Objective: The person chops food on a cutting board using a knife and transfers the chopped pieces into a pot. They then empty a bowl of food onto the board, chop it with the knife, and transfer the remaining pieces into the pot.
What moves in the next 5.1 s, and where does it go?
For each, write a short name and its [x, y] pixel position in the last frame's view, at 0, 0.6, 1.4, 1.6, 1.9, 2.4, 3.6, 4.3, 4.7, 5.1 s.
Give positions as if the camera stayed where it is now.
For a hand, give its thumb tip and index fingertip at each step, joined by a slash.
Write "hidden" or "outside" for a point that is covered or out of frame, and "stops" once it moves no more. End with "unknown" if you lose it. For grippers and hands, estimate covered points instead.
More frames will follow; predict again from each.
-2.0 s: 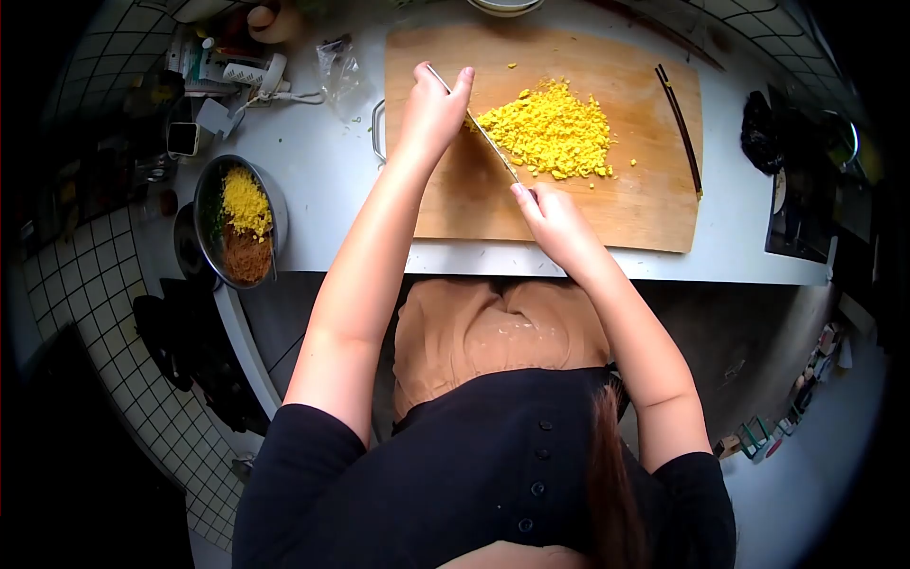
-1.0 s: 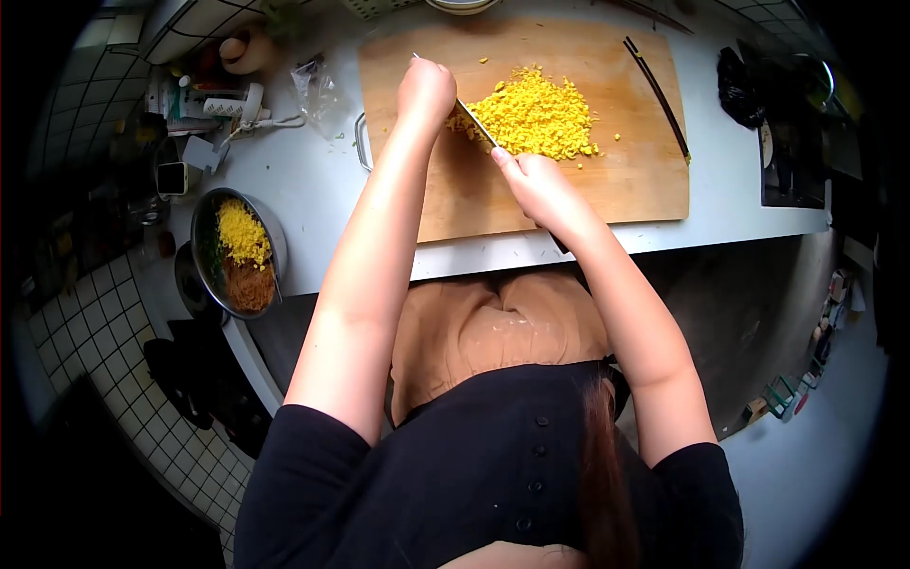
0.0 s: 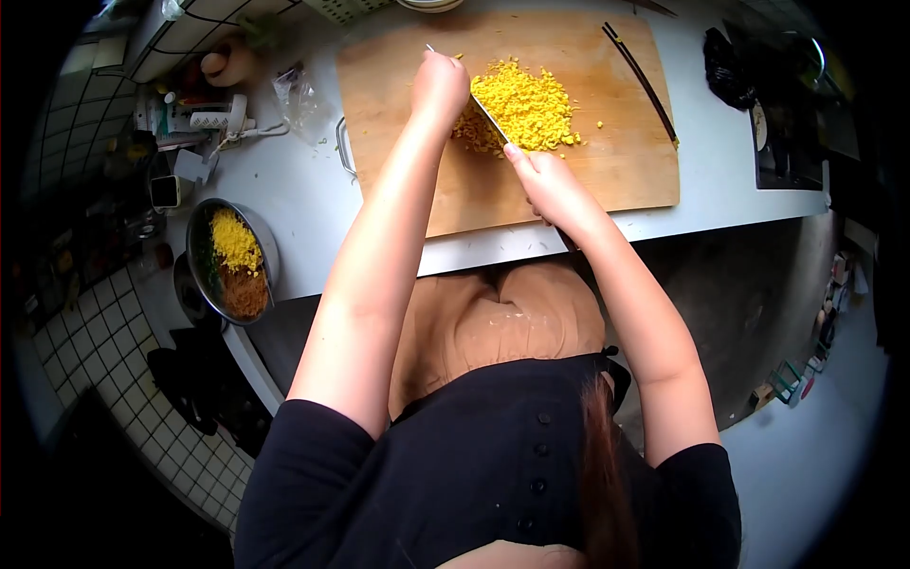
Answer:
steel cleaver with wooden handle: [489, 119] [516, 134] [522, 123] [531, 130] [528, 121] [528, 113] [554, 113] [552, 110] [530, 157] [533, 170]
left hand: [454, 60]/[438, 63] [474, 68]/[447, 63] [486, 64]/[456, 59] [487, 65]/[456, 61] [486, 61]/[463, 63] [487, 56]/[461, 57] [502, 51]/[480, 57] [509, 53]/[483, 54] [464, 125]/[426, 96] [490, 173]/[492, 161]
right hand: [508, 148]/[530, 185] [530, 154]/[545, 189] [546, 147]/[564, 185] [549, 148]/[565, 182] [550, 142]/[570, 181] [554, 135]/[574, 176] [575, 129]/[597, 166] [574, 133]/[595, 168] [579, 199]/[608, 204] [581, 196]/[605, 198]

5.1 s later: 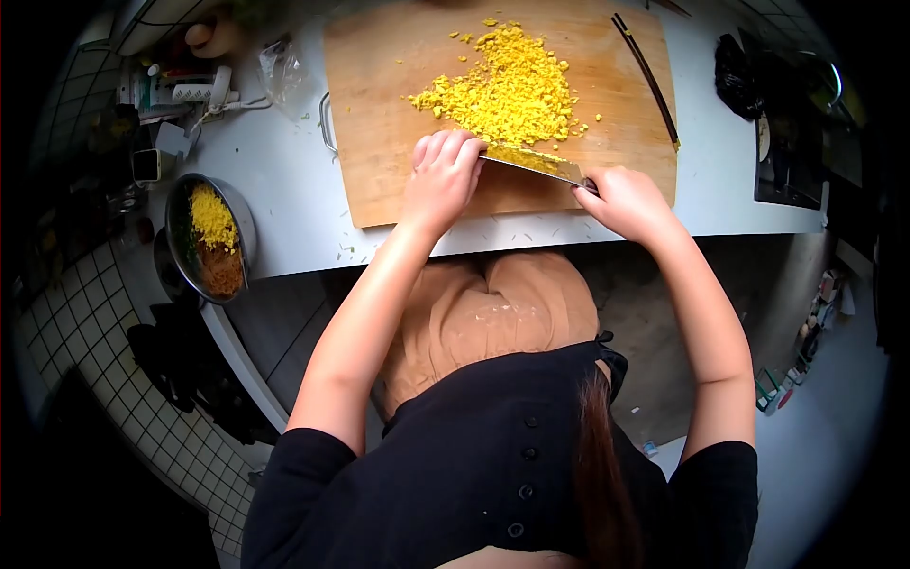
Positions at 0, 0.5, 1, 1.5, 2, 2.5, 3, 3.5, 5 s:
steel cleaver with wooden handle: [523, 161] [520, 148] [519, 134] [521, 119] [523, 109] [512, 93] [508, 99] [603, 51] [550, 98]
left hand: [478, 160]/[481, 148] [481, 149]/[481, 141] [479, 138]/[475, 130] [470, 134]/[471, 114] [471, 131]/[470, 111] [467, 121]/[465, 99] [456, 119]/[458, 91] [434, 146]/[431, 150] [466, 171]/[458, 174]
right hand: [573, 192]/[598, 196] [579, 141]/[604, 171] [584, 118]/[604, 148] [582, 99]/[600, 126] [579, 86]/[596, 109] [573, 67]/[586, 86] [562, 85]/[596, 118] [642, 96]/[654, 142] [569, 162]/[565, 198]

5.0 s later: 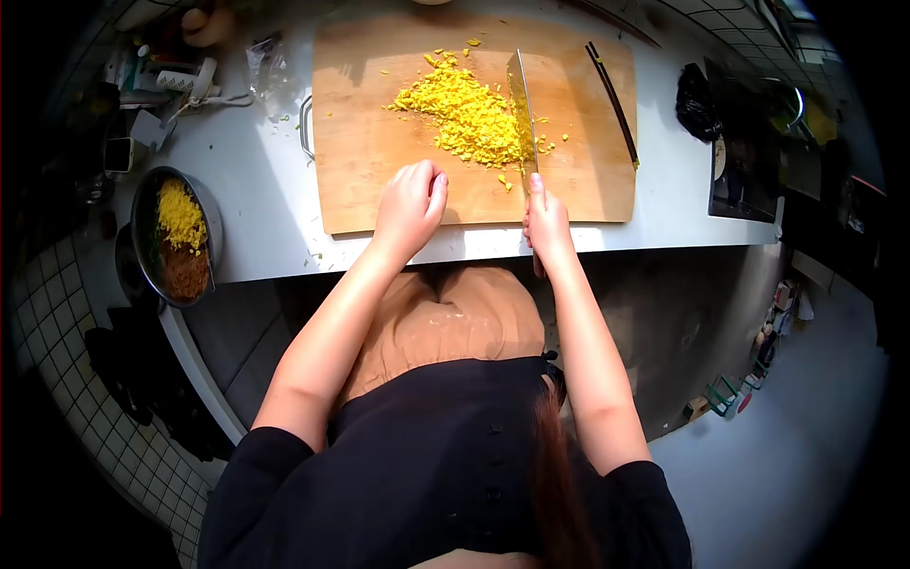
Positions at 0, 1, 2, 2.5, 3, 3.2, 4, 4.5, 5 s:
steel cleaver with wooden handle: [523, 117] [507, 108] [483, 93] [469, 86] [432, 96] [396, 106] [591, 194] [562, 181] [517, 151]
left hand: [443, 179]/[435, 182] [431, 166]/[421, 174] [390, 174]/[386, 184] [369, 181]/[367, 192] [337, 190]/[334, 202] [332, 192]/[332, 204] [410, 88]/[412, 70] [451, 66]/[453, 53] [472, 96]/[477, 81]
right hand: [537, 176]/[531, 210] [519, 164]/[509, 204] [499, 154]/[494, 195] [485, 145]/[481, 193] [450, 149]/[451, 189] [420, 156]/[427, 195] [598, 242]/[562, 256] [574, 228]/[541, 247] [525, 196]/[494, 222]

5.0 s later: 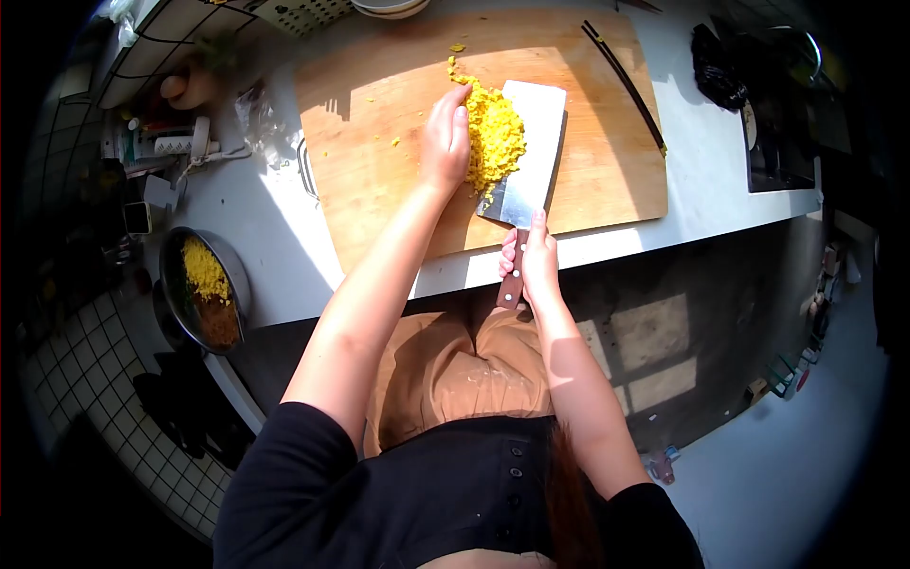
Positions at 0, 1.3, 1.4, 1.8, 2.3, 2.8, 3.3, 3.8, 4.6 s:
steel cleaver with wooden handle: [526, 159] [502, 164] [500, 164] [481, 172] [305, 202] [179, 280] [175, 281] [173, 285] [163, 296]
pile of chopped yellow egg: [491, 137] [488, 138] [484, 141] [457, 153] [260, 199] [156, 286] [162, 283] [166, 283] [165, 309]
left hand: [462, 109]/[466, 90] [449, 134]/[453, 111] [444, 138]/[448, 114] [412, 155]/[414, 128] [223, 219]/[226, 186] [144, 301]/[144, 277] [153, 292]/[155, 269] [161, 288]/[160, 266] [156, 280]/[153, 283]
right hand: [543, 209]/[513, 242] [534, 218]/[504, 257] [534, 220]/[506, 260] [525, 227]/[497, 269] [364, 238]/[365, 290] [203, 293]/[225, 329] [193, 294]/[216, 325] [189, 299]/[212, 322] [186, 319]/[206, 337]

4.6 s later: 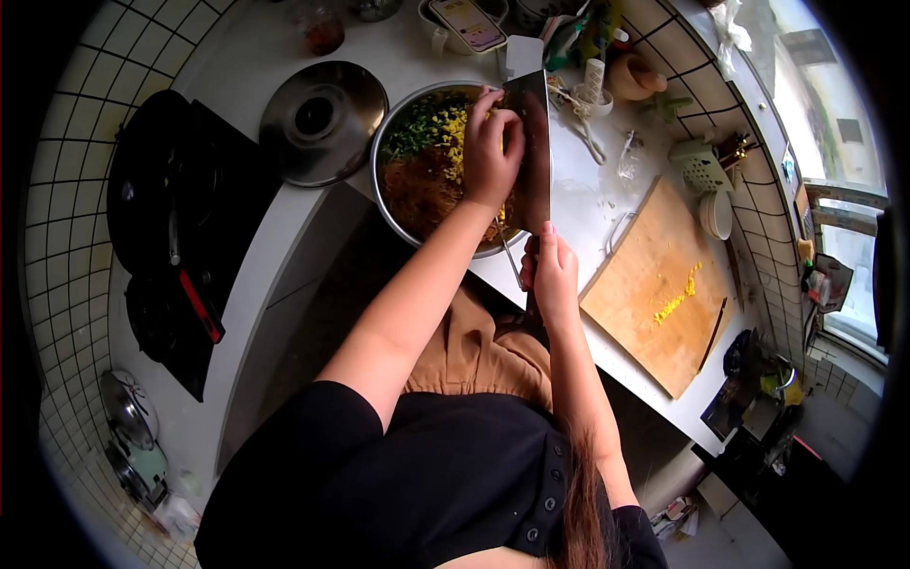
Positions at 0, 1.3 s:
pile of chopped yellow egg: [476, 147] [494, 162]
left hand: [516, 126]/[511, 121] [480, 111]/[466, 92]

